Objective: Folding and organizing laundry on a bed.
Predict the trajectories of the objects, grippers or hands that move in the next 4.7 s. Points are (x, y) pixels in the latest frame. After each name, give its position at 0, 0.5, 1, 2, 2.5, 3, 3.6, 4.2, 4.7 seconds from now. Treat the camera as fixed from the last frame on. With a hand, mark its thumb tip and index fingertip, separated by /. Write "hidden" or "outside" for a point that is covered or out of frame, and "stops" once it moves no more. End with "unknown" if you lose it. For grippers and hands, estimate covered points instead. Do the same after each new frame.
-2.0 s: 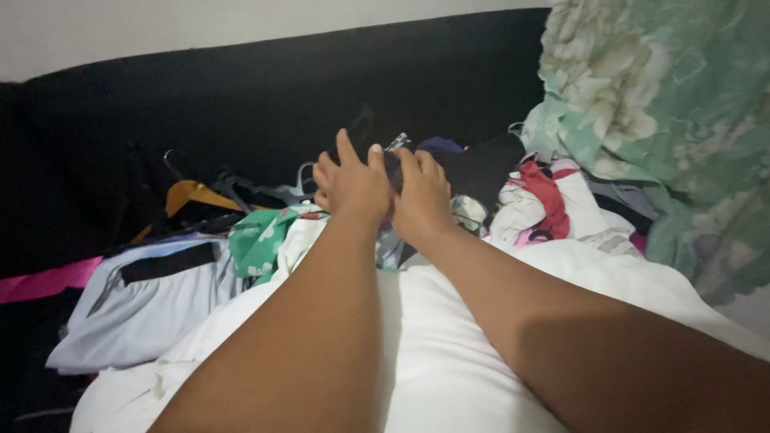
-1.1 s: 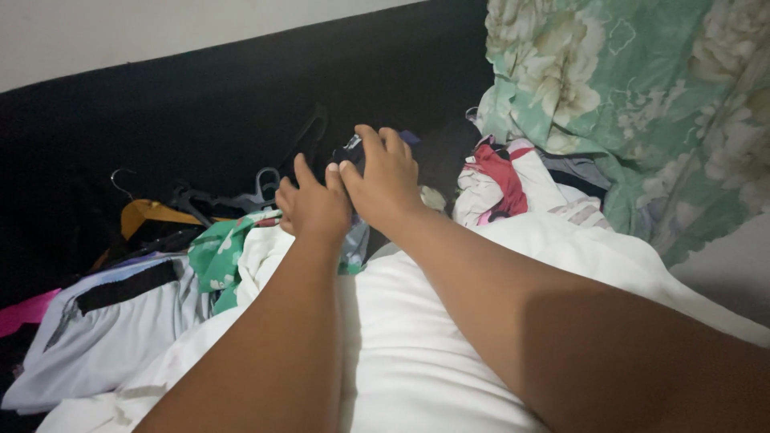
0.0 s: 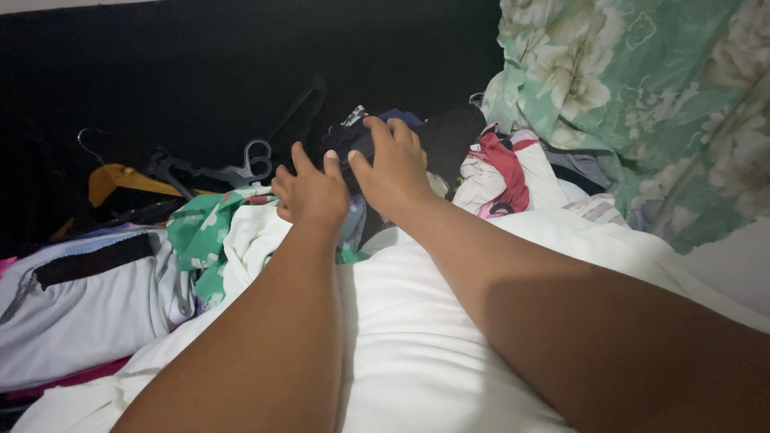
left hand: (330, 156)/(295, 146) (333, 161)/(299, 150) (333, 164)/(296, 152) (328, 169)/(293, 161) (323, 170)/(288, 162) (318, 176)/(280, 170) (334, 178)/(302, 175) (374, 166)/(344, 169) (369, 182)/(347, 191)
right hand: (354, 157)/(369, 121) (358, 157)/(374, 122) (356, 161)/(372, 125) (353, 177)/(365, 141) (341, 181)/(351, 150) (337, 190)/(344, 159) (353, 194)/(365, 161) (388, 195)/(397, 156) (393, 197)/(407, 157)

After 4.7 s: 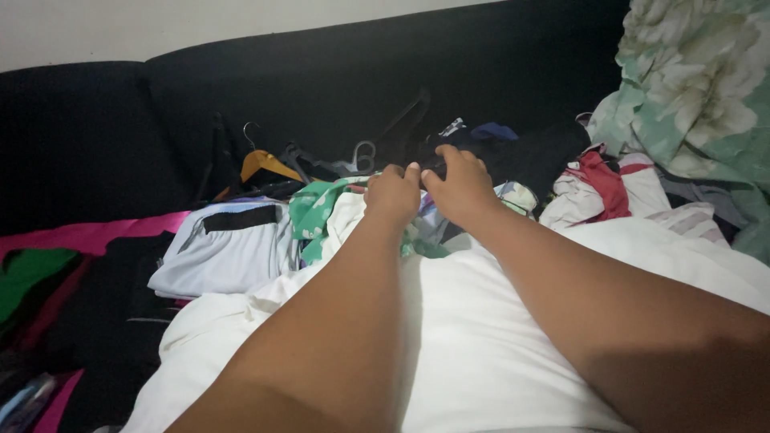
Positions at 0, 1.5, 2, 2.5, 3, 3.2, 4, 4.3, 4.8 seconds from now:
left hand: (413, 164)/(400, 172) (432, 163)/(411, 166) (424, 163)/(406, 164) (416, 169)/(399, 172) (415, 178)/(399, 182) (415, 179)/(398, 180) (360, 109)/(349, 126) (265, 160)/(250, 170) (219, 269)/(242, 277)
right hand: (427, 175)/(445, 149) (443, 167)/(458, 143) (438, 171)/(456, 143) (433, 178)/(451, 146) (437, 181)/(454, 150) (436, 180)/(454, 149) (402, 173)/(421, 142) (310, 182)/(326, 147) (201, 256)/(221, 231)

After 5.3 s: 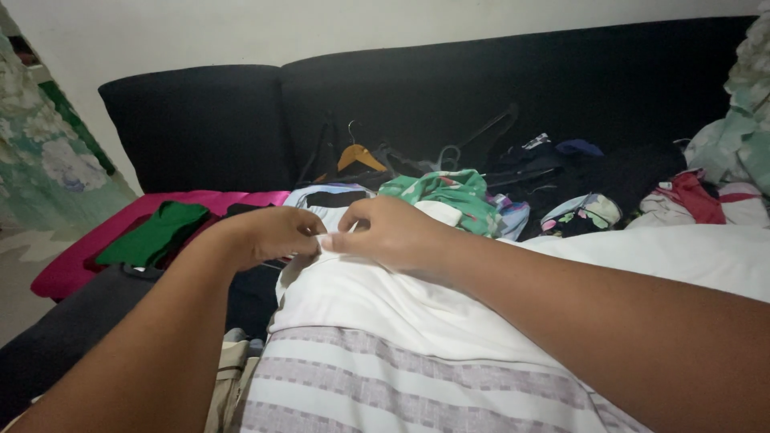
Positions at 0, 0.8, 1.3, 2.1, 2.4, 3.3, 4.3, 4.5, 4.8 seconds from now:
left hand: (318, 255)/(324, 248) (298, 224)/(288, 213) (335, 251)/(327, 244) (310, 277)/(307, 295) (309, 280)/(309, 302) (284, 247)/(296, 271) (279, 246)/(286, 258) (271, 239)/(284, 238) (271, 247)/(283, 241)
right hand: (323, 237)/(345, 240) (361, 216)/(367, 215) (378, 223)/(377, 215) (349, 243)/(345, 238) (354, 240)/(353, 235) (366, 228)/(361, 221) (369, 224)/(364, 217) (368, 229)/(344, 204) (342, 250)/(333, 245)

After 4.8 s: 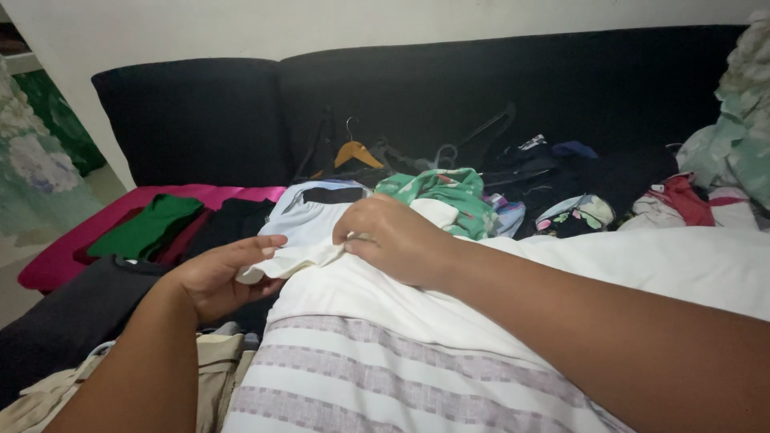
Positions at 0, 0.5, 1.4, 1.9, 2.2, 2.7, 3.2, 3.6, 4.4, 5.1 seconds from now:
white garment: (439, 315) (442, 313) (493, 250) (496, 254) (450, 313) (479, 296) (533, 305) (550, 303) (574, 287) (564, 290)
left hand: (273, 247)/(285, 241) (277, 300)/(290, 321) (165, 267)/(183, 286) (217, 271)/(203, 284) (348, 227)/(348, 222) (368, 242)/(385, 237) (460, 284)/(436, 265) (456, 291)/(442, 273) (463, 260)/(451, 244) (480, 259)/(469, 248)
right hand: (347, 252)/(338, 247) (346, 249)/(339, 242) (325, 297)/(341, 280) (328, 270)/(339, 260) (370, 225)/(362, 215) (469, 223)/(476, 231) (562, 238)/(589, 262) (709, 267)/(740, 268) (744, 263)/outside (664, 252)/(662, 243)

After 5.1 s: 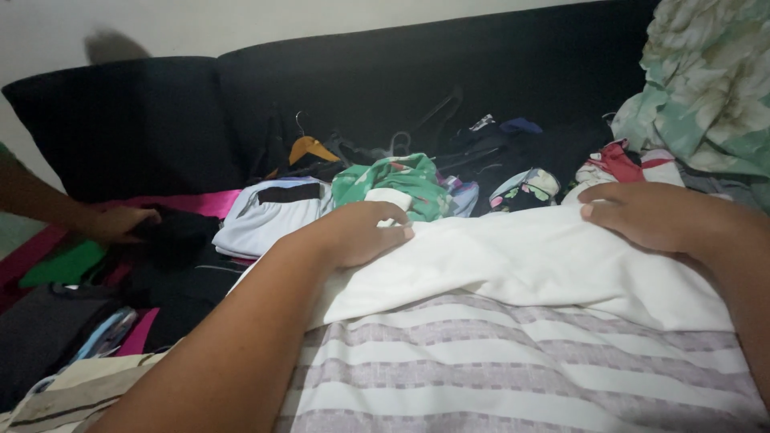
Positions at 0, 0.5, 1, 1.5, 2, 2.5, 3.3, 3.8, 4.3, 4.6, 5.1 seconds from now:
white garment: (505, 259) (499, 252) (481, 255) (483, 268) (489, 260) (511, 256) (548, 253) (545, 234) (512, 215) (507, 220) (524, 241)
left hand: (411, 236)/(405, 227) (402, 179)/(388, 166) (346, 235)/(318, 234) (318, 236)/(304, 240) (299, 234)/(299, 236) (397, 188)/(384, 185) (552, 109)/(539, 109) (462, 195)/(452, 181) (388, 175)/(370, 166) (374, 182)/(353, 173) (390, 234)/(395, 214)
right hand: (589, 212)/(590, 204) (536, 148)/(540, 135) (554, 197)/(563, 191) (597, 234)/(606, 239) (589, 186)/(582, 167) (601, 130)/(594, 107) (535, 130)/(539, 111) (593, 80)/(613, 66) (657, 53)/(654, 68) (683, 74)/(683, 58) (761, 199)/(746, 192)

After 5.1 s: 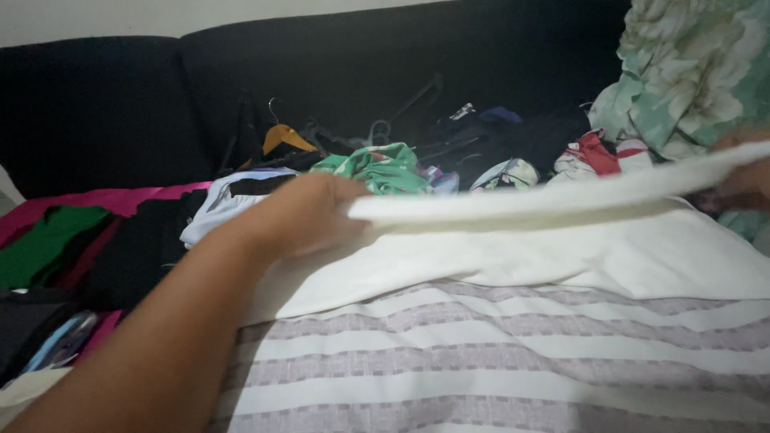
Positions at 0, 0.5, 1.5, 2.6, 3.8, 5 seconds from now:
white garment: (499, 235) (503, 238) (405, 245) (370, 240) (412, 243) (422, 233)
left hand: (369, 228)/(373, 208) (379, 249)/(379, 225) (336, 205)/(324, 188) (144, 214)/(149, 190) (188, 201)/(205, 179) (126, 260)/(145, 263)

